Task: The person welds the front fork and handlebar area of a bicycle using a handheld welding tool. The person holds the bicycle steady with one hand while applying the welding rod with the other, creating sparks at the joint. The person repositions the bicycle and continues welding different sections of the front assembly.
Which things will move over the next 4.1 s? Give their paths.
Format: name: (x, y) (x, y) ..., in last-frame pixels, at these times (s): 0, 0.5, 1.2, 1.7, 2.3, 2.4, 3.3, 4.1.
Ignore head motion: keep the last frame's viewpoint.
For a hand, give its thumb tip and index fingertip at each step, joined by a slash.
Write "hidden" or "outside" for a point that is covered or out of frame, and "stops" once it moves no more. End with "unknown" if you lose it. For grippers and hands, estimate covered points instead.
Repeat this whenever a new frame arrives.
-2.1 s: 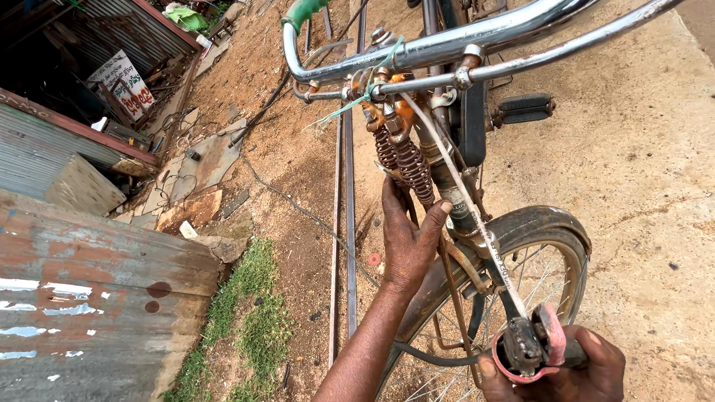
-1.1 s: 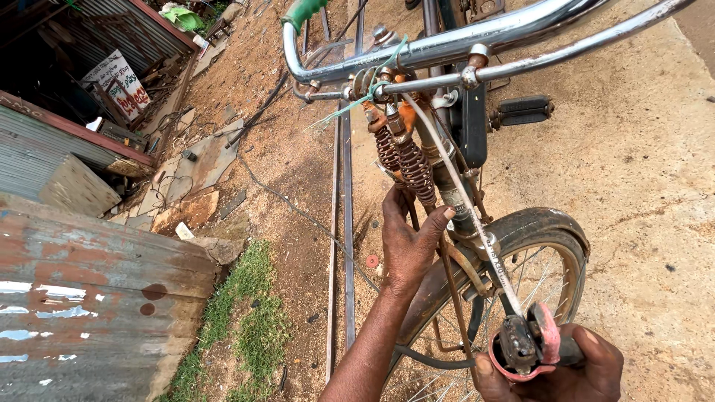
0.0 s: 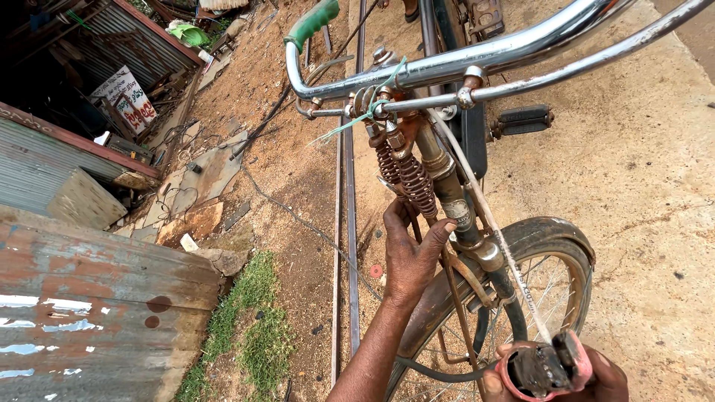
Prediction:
red welding electrode holder with rod: (541, 366) (525, 355) (521, 352) (522, 348) (520, 346) (520, 345) (516, 339) (546, 348)
right hand: (525, 361)/(569, 336) (550, 351)/(542, 327) (484, 363)/(560, 339) (501, 362)/(553, 333) (510, 356)/(548, 324) (488, 363)/(544, 327) (480, 355)/(560, 325) (485, 355)/(568, 325)

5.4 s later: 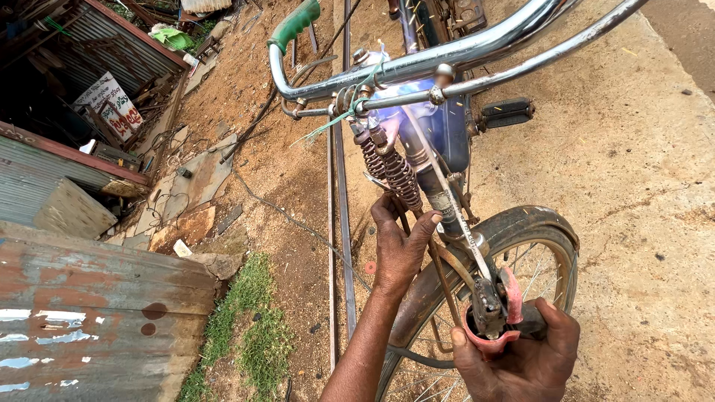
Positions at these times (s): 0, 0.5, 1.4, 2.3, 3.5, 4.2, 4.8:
red welding electrode holder with rod: (492, 313) (486, 315) (623, 364) outside outside (350, 401) (347, 285)
old bicycle with chrome handlebar: (432, 184) (430, 184) (440, 190) (440, 187) (400, 229) (401, 221) (379, 189)
left hand: (439, 216)/(396, 193) (438, 217)/(395, 194) (441, 218)/(396, 193) (385, 356)/(373, 338) (242, 123)/(248, 100) (210, 98)/(222, 98) (191, 109)/(216, 101)
right hand: (464, 337)/(542, 303) (456, 337)/(536, 303) (584, 383)/(638, 350) outside outside (303, 375)/outside (314, 275)/(373, 300)

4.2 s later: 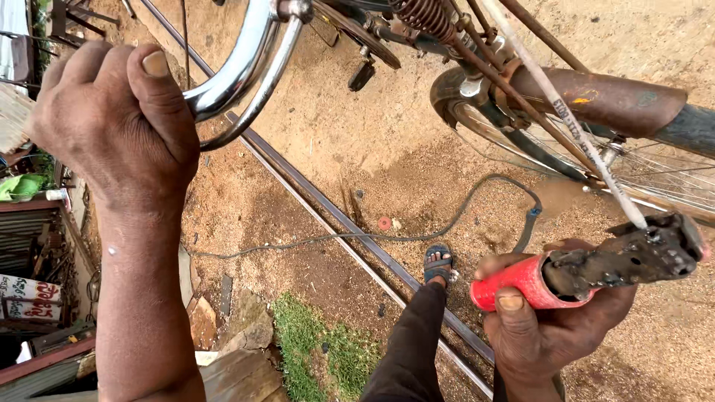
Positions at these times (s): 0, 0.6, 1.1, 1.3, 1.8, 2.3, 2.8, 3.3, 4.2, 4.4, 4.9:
red welding electrode holder with rod: (581, 271) (445, 195) (429, 181) (427, 184) (422, 182) (419, 179) (414, 182) (406, 188) stops
old bicycle with chrome handlebar: (469, 61) (446, 10) (456, 10) (453, 12) (453, 17) (453, 15) stops
left hand: (143, 72)/(151, 90) (139, 57)/(154, 69) (130, 50)/(157, 77) (125, 46)/(160, 95) (118, 43)/(162, 102) (119, 43)/(163, 105) (122, 45)/(162, 106) (124, 44)/(167, 105) (121, 46)/(166, 109) (119, 45)/(166, 104) (118, 43)/(162, 103)
right hand: (511, 293)/(616, 258) (403, 216)/(481, 186) (392, 203)/(457, 171) (391, 206)/(456, 172) (388, 201)/(448, 167) (387, 198)/(451, 167) (385, 199)/(447, 167) (377, 202)/(448, 177) (378, 196)/(446, 167) (377, 201)/(445, 173) (377, 200)/(444, 172)

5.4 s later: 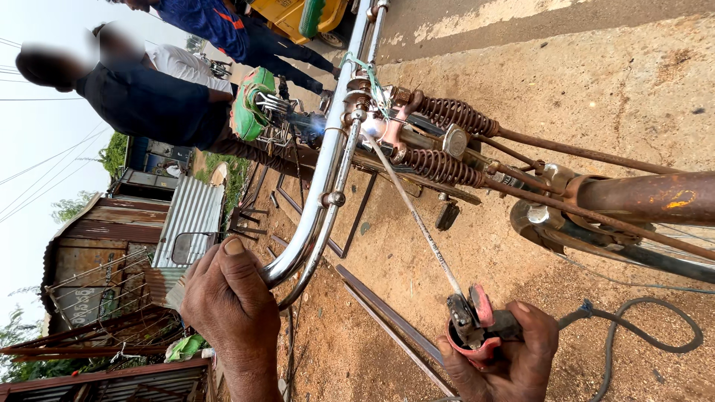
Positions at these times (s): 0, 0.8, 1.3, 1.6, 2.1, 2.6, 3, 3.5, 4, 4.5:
red welding electrode holder with rod: (470, 325) (551, 372) (513, 350) (500, 336) (528, 350) (556, 384) (571, 360) (527, 333) (506, 328) (521, 329)
old bicycle with chrome handlebar: (463, 164) (468, 186) (469, 183) (473, 177) (469, 179) (415, 191) (410, 187) (431, 170) (437, 168) (437, 169)
left hand: (225, 243)/(258, 273) (211, 252)/(248, 277) (214, 265)/(248, 277) (209, 261)/(247, 277) (211, 259)/(248, 275) (216, 254)/(256, 270) (212, 243)/(255, 272) (217, 238)/(254, 274) stops
right hand: (447, 341)/(518, 305) (486, 377)/(581, 343) (461, 356)/(546, 320) (455, 352)/(533, 311) (467, 355)/(544, 316) (508, 370)/(529, 331) (553, 350)/(537, 329) (547, 340)/(529, 309) (553, 310)/(509, 300) (565, 308)/(541, 306)

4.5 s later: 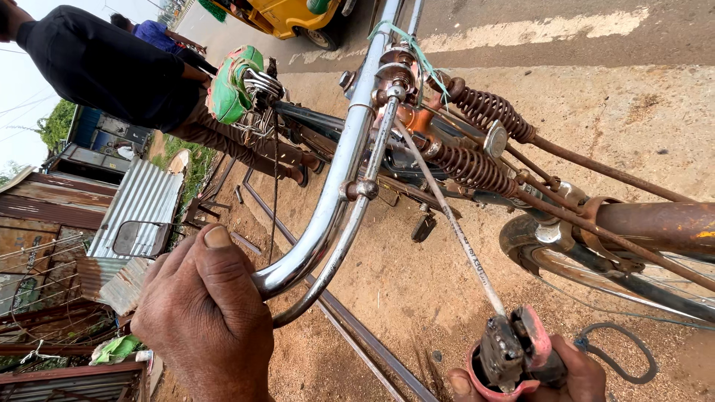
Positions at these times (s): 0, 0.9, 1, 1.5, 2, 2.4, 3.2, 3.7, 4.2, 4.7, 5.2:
red welding electrode holder with rod: (508, 352) (514, 350) (519, 349) (528, 348) (508, 324) (617, 312) (494, 353) (562, 325) (653, 389) outside outside
old bicycle with chrome handlebar: (489, 170) (489, 171) (487, 170) (492, 172) (494, 173) (488, 174) (494, 172) (493, 171) (335, 227) (215, 263) (421, 242)
left hand: (205, 227)/(245, 277) (210, 231)/(245, 278) (209, 233)/(246, 273) (204, 230)/(242, 282) (206, 231)/(244, 283) (209, 233)/(245, 278) (205, 230)/(242, 278) (206, 225)/(238, 269) (230, 232)/(252, 251) (192, 302)/(243, 217) (218, 252)/(246, 253)
right hand: (555, 332)/(529, 328) (573, 334)/(540, 329) (568, 351)/(557, 322) (542, 347)/(555, 313) (475, 353)/(566, 315) (551, 356)/(593, 298) (467, 376)/(567, 339) (520, 362)/(565, 295) (673, 355)/(671, 320) (530, 387)/(617, 339) outside

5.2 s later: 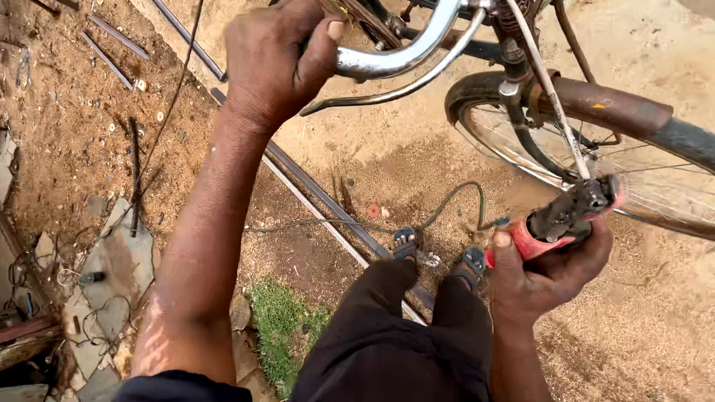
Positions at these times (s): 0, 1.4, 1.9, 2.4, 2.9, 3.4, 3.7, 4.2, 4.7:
red welding electrode holder with rod: (553, 223) (427, 140) (431, 135) (388, 121) (418, 133) (457, 130) (422, 155) (408, 126) (410, 124)
old bicycle with chrome handlebar: (508, 61) (504, 67) (516, 55) (519, 53) (518, 46) (515, 50) (474, 75) (484, 73) (515, 52)
left hand: (328, 28)/(320, 38) (290, 36)/(281, 32) (293, 10)/(294, 31) (294, 10)/(295, 29) (293, 9)/(289, 29) (293, 8)/(294, 28) (281, 43)/(269, 23) (282, 32)/(279, 22) (297, 5)/(300, 33)
right hand: (506, 232)/(594, 221) (398, 148)/(460, 149) (396, 146)/(457, 143) (377, 136)/(427, 142) (387, 140)/(447, 140) (434, 142)/(455, 121) (392, 157)/(448, 163) (389, 128)/(444, 143) (388, 131)/(443, 136)

